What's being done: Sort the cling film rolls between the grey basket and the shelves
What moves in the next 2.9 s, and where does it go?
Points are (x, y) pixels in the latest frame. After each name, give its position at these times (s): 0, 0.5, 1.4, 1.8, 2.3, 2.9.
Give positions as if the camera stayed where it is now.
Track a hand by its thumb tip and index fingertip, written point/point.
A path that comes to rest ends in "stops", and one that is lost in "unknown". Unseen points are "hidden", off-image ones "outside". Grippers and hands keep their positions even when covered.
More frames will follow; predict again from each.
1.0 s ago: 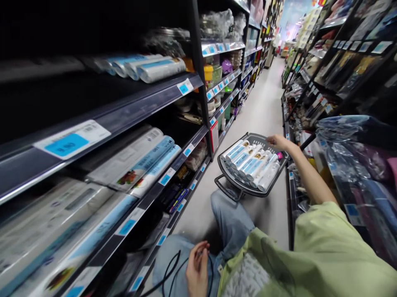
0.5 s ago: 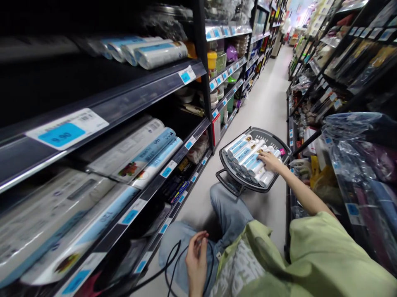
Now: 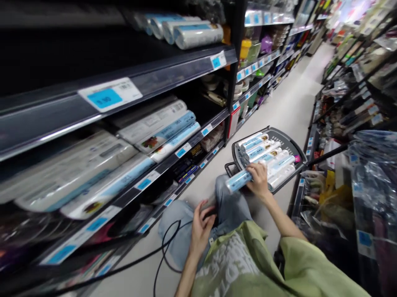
blue and white cling film roll: (243, 177) (193, 198) (197, 199) (200, 199) (200, 199) (195, 202)
left hand: (211, 214)/(203, 202) (173, 215)/(165, 205) (170, 217)/(168, 204) (176, 215)/(172, 207) (178, 211)/(174, 205) (174, 211)/(174, 205)
right hand: (246, 177)/(242, 170) (212, 193)/(216, 174) (220, 188)/(223, 175) (225, 186)/(223, 177) (221, 190)/(221, 179) (217, 194)/(219, 180)

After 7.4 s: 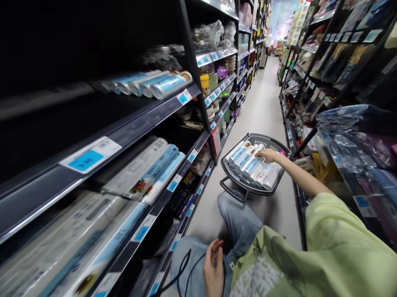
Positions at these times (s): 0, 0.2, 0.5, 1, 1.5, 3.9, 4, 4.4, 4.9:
blue and white cling film roll: (254, 163) (254, 163) (249, 170) (228, 245) (224, 235) (190, 157) hidden hidden hidden
left hand: (219, 247)/(218, 242) (218, 248)/(217, 244) (217, 248)/(215, 244) (217, 242)/(211, 232) (214, 244)/(208, 238) (13, 204)/(98, 208) unknown

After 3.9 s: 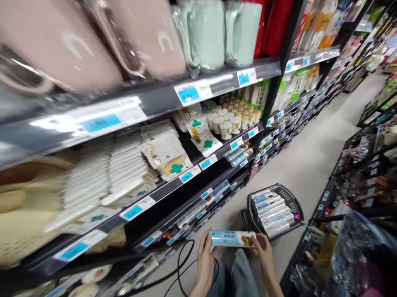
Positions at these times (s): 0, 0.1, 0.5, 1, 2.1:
blue and white cling film roll: (233, 238) (231, 245) (225, 258) (231, 278) (279, 198)
left hand: (210, 233)/(210, 228) (206, 238)/(207, 232) (198, 260)/(199, 246) (202, 268)/(206, 263) (264, 202)/(263, 192)
right hand: (252, 235)/(254, 236) (252, 240)/(254, 236) (253, 257)/(255, 242) (253, 287)/(255, 255) (305, 207)/(299, 203)

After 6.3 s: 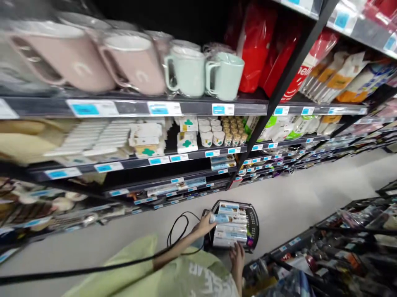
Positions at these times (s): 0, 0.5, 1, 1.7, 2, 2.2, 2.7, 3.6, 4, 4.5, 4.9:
blue and white cling film roll: (223, 218) (213, 223) (167, 247) (145, 249) (143, 253) (142, 253) (143, 259) (143, 258) (144, 257) (136, 269) (128, 273)
right hand: (240, 241)/(241, 244) (238, 228)/(233, 221) (195, 248)/(199, 233) (172, 246)/(180, 232) (170, 248)/(179, 233) (168, 250)/(178, 234) (160, 272)/(177, 248) (167, 256)/(180, 239) (169, 254)/(178, 242) (153, 281)/(172, 255) (160, 260)/(166, 250)

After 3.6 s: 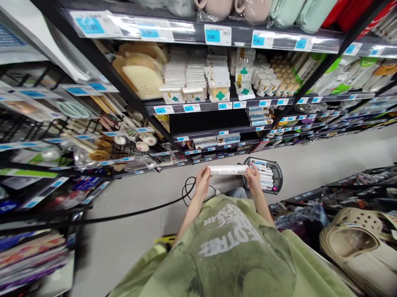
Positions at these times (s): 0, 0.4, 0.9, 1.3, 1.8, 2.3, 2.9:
blue and white cling film roll: (228, 170) (228, 170) (228, 174) (224, 175) (237, 173) (267, 161) (285, 163)
left hand: (209, 168)/(209, 166) (211, 169)/(210, 166) (208, 170)/(209, 168) (208, 174)/(205, 166) (222, 169)/(222, 170) (258, 159)/(254, 155) unknown
right hand: (247, 168)/(248, 163) (248, 168)/(246, 165) (245, 177)/(249, 169) (242, 170)/(239, 169) (251, 172)/(250, 168) (286, 164)/(282, 161) (295, 165)/(292, 164)

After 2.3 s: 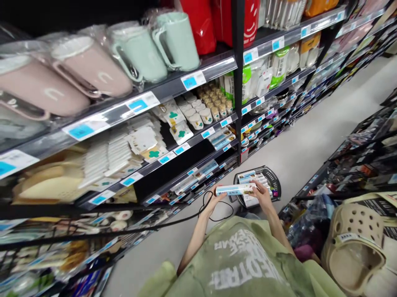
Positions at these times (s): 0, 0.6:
blue and white cling film roll: (236, 190) (257, 180)
right hand: (253, 187)/(251, 181) (267, 179)/(266, 175)

